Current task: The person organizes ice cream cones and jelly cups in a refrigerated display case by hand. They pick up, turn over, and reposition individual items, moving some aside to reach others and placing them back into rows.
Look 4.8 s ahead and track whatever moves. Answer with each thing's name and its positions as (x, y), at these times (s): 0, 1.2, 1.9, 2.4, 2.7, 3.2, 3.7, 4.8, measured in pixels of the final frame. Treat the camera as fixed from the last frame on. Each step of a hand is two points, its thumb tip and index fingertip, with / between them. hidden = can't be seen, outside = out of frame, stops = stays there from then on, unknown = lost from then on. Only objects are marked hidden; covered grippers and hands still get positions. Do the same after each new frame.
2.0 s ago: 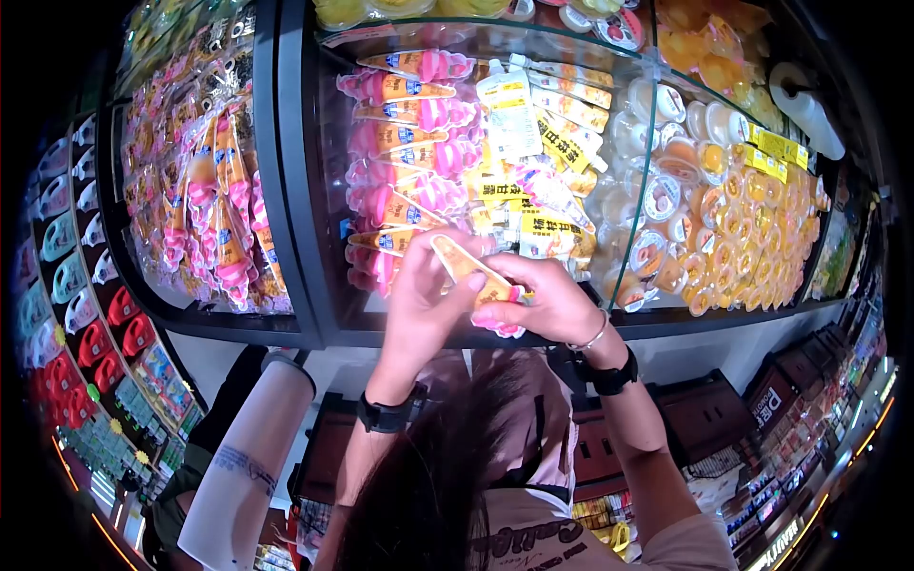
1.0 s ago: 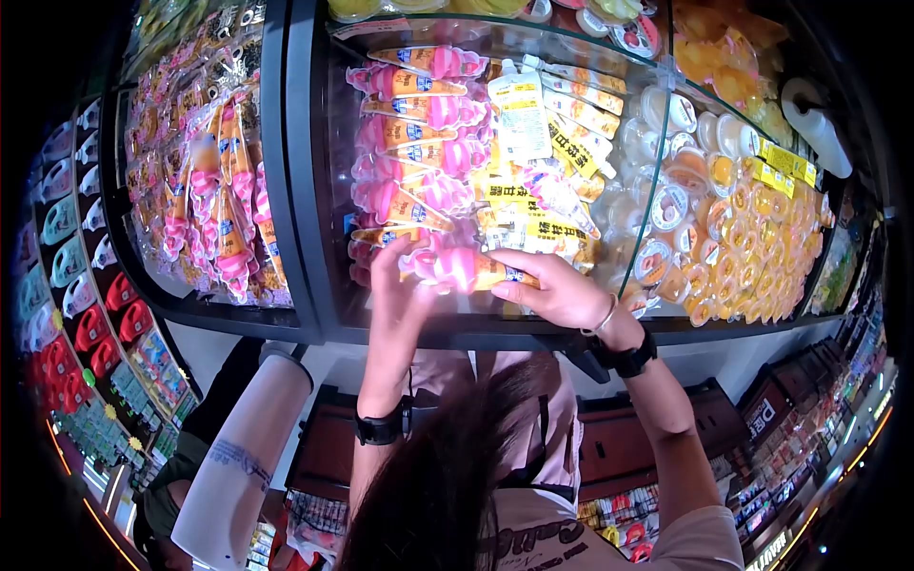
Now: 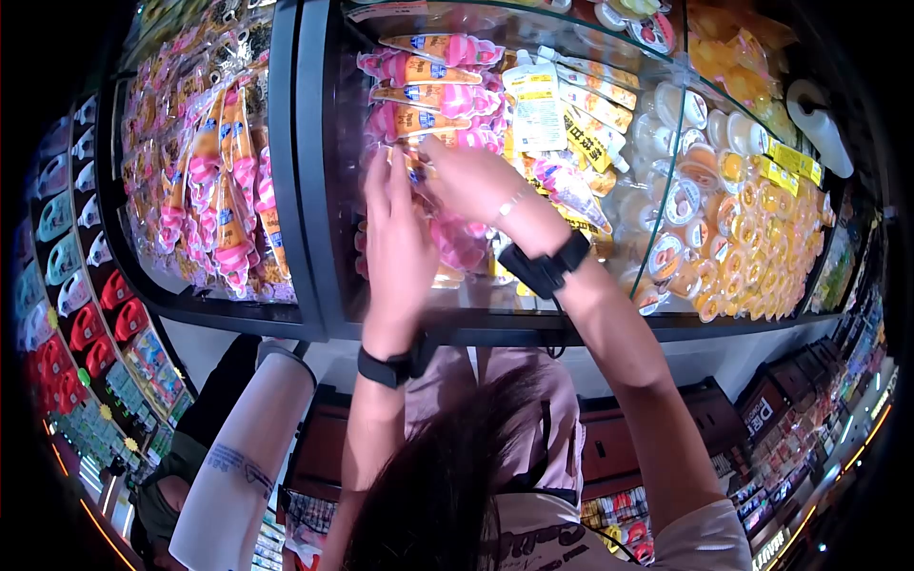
pink and orange cone-shaped pouch: (568, 193) (570, 178) (578, 196) (541, 214) (547, 248) (497, 262) (511, 223) (422, 154)
left hand: (418, 209)/(396, 149) (446, 234)/(427, 174) (533, 255)/(518, 219) (515, 233)/(532, 237) (519, 264)/(550, 294) (486, 288)/(518, 281) (449, 248)/(466, 241) (442, 233)/(414, 177)
right hand: (430, 177)/(433, 168) (561, 191)/(572, 162) (564, 200)/(586, 189) (564, 254)/(568, 187) (544, 262)/(541, 216) (549, 308)/(522, 196) (515, 243)/(531, 223) (439, 153)/(418, 130)

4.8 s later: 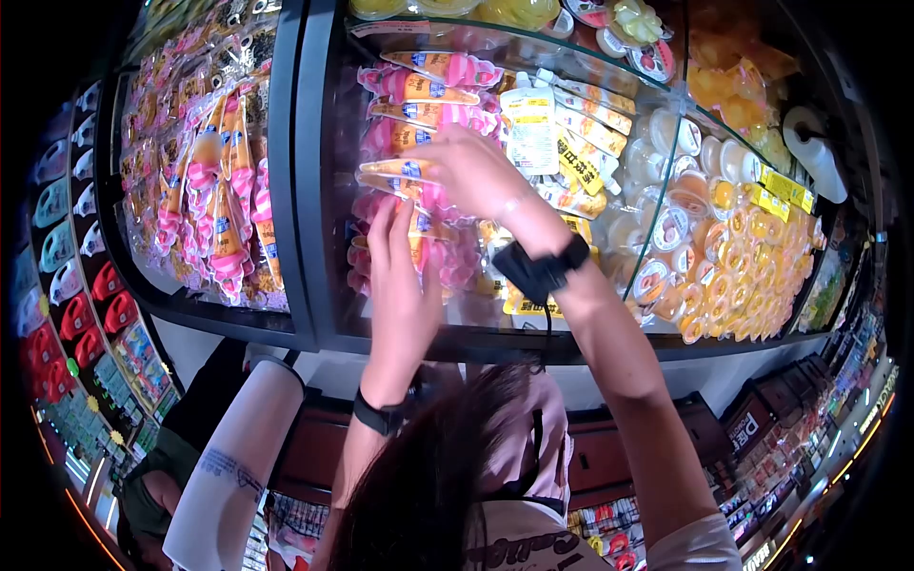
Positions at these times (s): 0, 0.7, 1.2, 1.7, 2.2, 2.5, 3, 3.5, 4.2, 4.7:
pink and orange cone-shaped pouch: (263, 214) (263, 214) (263, 214) (256, 232) (237, 246) (335, 251) (452, 300) (484, 283) (459, 300) (483, 299)
left hand: (433, 256)/(408, 201) (452, 223)/(404, 165) (441, 225)/(405, 167) (268, 263)/(246, 250) (236, 285)/(244, 273) (319, 308)/(349, 295) (406, 329)/(443, 336) (456, 324)/(446, 282) (438, 309)/(441, 283) (456, 320)/(455, 289)
right hand: (434, 174)/(414, 151) (423, 171)/(402, 131) (429, 179)/(410, 128) (251, 238)/(237, 223) (226, 255)/(222, 179) (309, 278)/(324, 250) (465, 297)/(455, 236) (481, 296)/(490, 266) (468, 302)/(469, 288) (480, 309)/(480, 276)

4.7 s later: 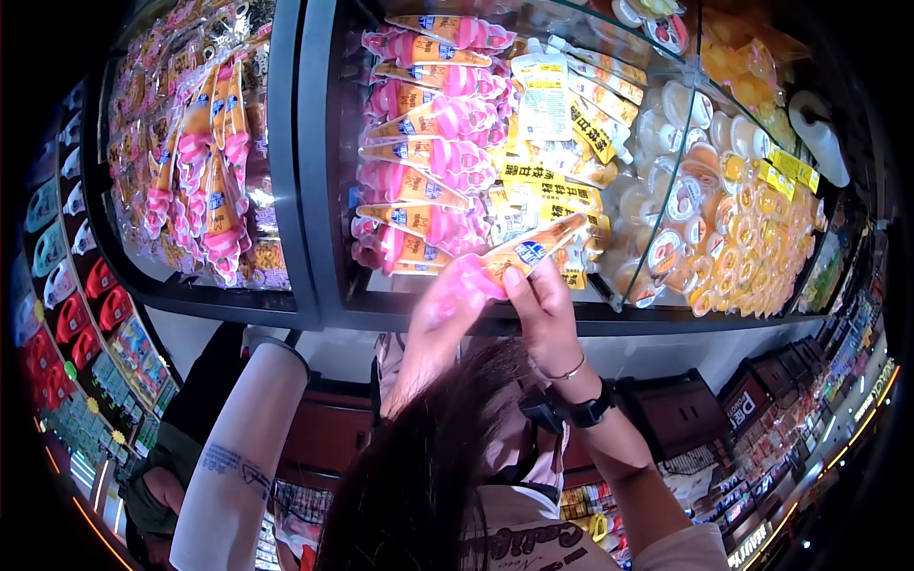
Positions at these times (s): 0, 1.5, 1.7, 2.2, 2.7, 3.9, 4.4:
pink and orange cone-shaped pouch: (503, 266) (417, 262) (397, 269) hidden hidden (445, 268) hidden
pink and orange cone-shaped pouch: (220, 217) (220, 217) (220, 217) (214, 210) (392, 248) (507, 299) (449, 285)
left hand: (476, 288)/(471, 256) (420, 292)/(374, 254) (331, 277)/(304, 243) (219, 222)/(196, 219) (374, 276)/(365, 238) (496, 325)/(476, 271) (462, 308)/(427, 257)
right hand: (503, 276)/(499, 242) (458, 262)/(460, 236) (423, 270)/(421, 235) (224, 213)/(218, 182) (420, 298)/(424, 265) (497, 320)/(519, 264) (508, 321)/(514, 309)

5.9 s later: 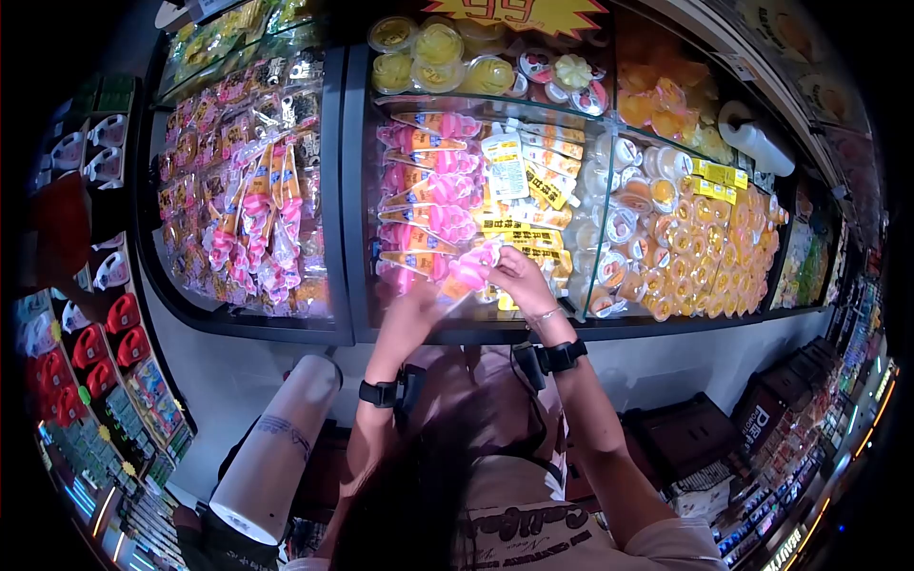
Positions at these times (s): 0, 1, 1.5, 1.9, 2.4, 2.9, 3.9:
pink and orange cone-shaped pouch: (463, 277) (416, 263) (417, 267) hidden hidden hidden hidden
pink and orange cone-shaped pouch: (290, 193) (290, 193) (290, 193) (290, 193) (274, 186) (435, 298) (455, 346)
left hand: (439, 307)/(438, 298) (418, 297)/(406, 271) (427, 305)/(410, 276) (293, 247)/(272, 234) (294, 221)/(271, 202) (422, 322)/(418, 303) (410, 369)/(414, 321)
right hand: (481, 270)/(479, 256) (405, 269)/(400, 247) (430, 271)/(430, 255) (304, 209)/(295, 188) (271, 203)/(289, 189) (443, 303)/(433, 288) (512, 325)/(501, 313)

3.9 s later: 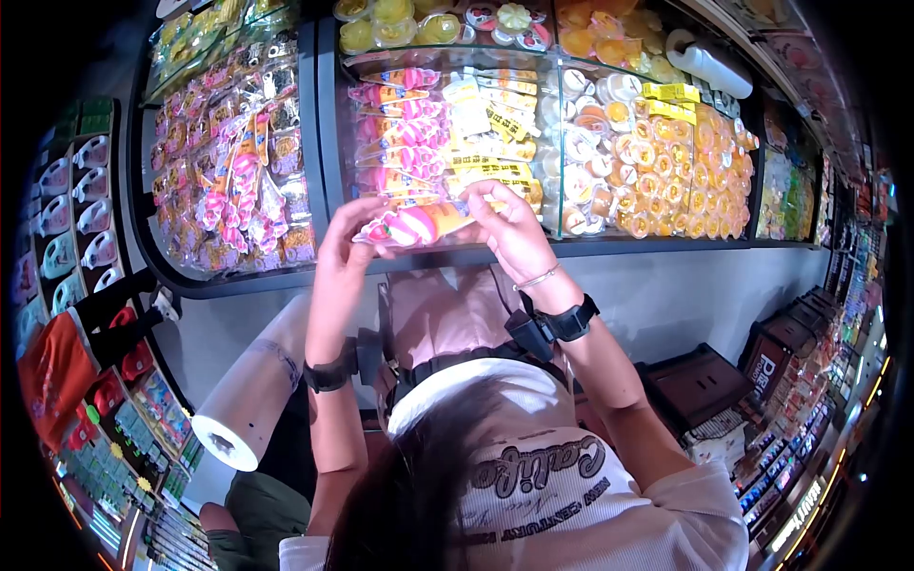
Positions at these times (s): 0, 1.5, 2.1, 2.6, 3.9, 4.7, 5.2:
pink and orange cone-shaped pouch: (421, 224) (445, 247) (430, 226) (396, 170) hidden hidden hidden
pink and orange cone-shaped pouch: (244, 157) (244, 157) (244, 157) (244, 157) (250, 163) (386, 190) (443, 230)
left hand: (377, 233)/(382, 204) (434, 271)/(417, 243) (438, 248)/(427, 230) (378, 190)/(360, 167) (259, 184)/(236, 195) (332, 219)/(304, 192) (399, 251)/(406, 221)
right hand: (471, 200)/(462, 197) (457, 234)/(450, 218) (441, 231)/(435, 209) (393, 169)/(396, 168) (258, 158)/(267, 140) (383, 170)/(378, 163) (476, 227)/(461, 213)

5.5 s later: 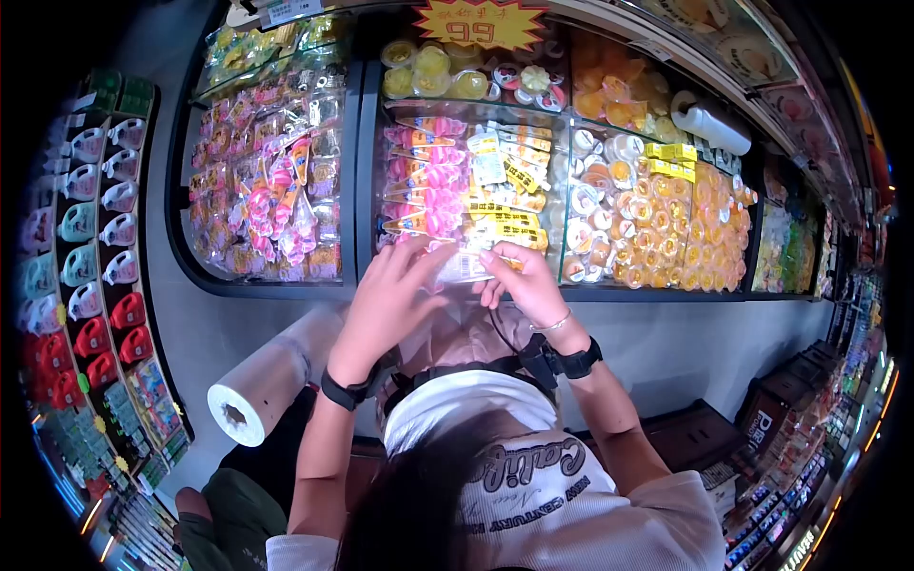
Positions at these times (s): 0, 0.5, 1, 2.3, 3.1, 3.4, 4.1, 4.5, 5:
pink and orange cone-shaped pouch: (468, 266) (445, 294) (456, 299) (463, 245) (425, 199) (422, 199) hidden hidden hidden
pink and orange cone-shaped pouch: (300, 160) (300, 160) (300, 160) (300, 160) (300, 160) (300, 160) (298, 154) (296, 160) (373, 240)
left hand: (439, 290)/(450, 244) (433, 321)/(424, 268) (441, 314)/(438, 280) (446, 266)/(441, 239) (414, 223)/(395, 198) (425, 220)/(393, 200) (304, 165)/(300, 177) (305, 173)/(301, 178) (350, 241)/(341, 221)
right hand: (484, 251)/(478, 263) (469, 294)/(466, 284) (479, 304)/(466, 283) (479, 232)/(484, 229) (432, 204)/(440, 200) (428, 202)/(446, 192) (309, 158)/(313, 152) (299, 162)/(309, 161) (395, 245)/(393, 237)

